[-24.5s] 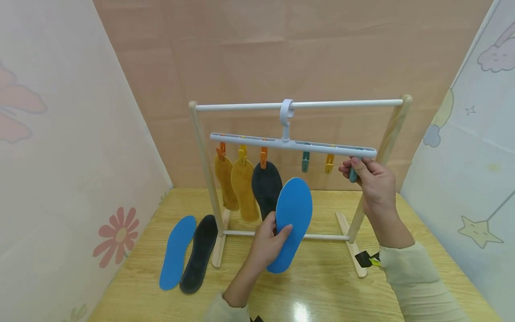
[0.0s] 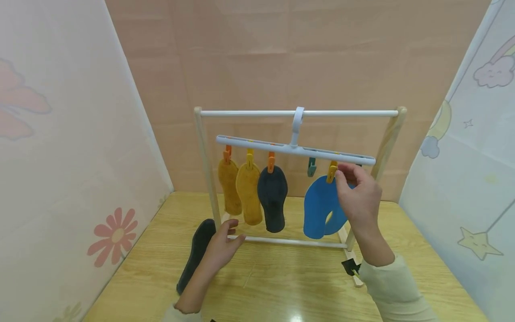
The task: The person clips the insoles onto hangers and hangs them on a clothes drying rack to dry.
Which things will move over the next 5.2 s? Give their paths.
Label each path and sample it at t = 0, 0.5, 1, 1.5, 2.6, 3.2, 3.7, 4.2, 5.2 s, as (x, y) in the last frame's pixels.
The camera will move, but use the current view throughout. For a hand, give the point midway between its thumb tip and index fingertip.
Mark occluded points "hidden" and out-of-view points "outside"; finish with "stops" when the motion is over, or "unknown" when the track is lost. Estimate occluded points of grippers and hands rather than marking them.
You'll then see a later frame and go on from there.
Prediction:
black insole: (196, 254) (196, 254) (196, 254) (196, 254) (190, 244) (193, 245) (196, 246) (194, 244) (186, 234)
left hand: (245, 231) (227, 237) (212, 238) (206, 237) (199, 242) (199, 247) (202, 249) (199, 245) (196, 237)
right hand: (345, 169) (328, 173) (317, 171) (315, 169) (316, 164) (317, 163) (314, 163) (312, 161) (313, 158)

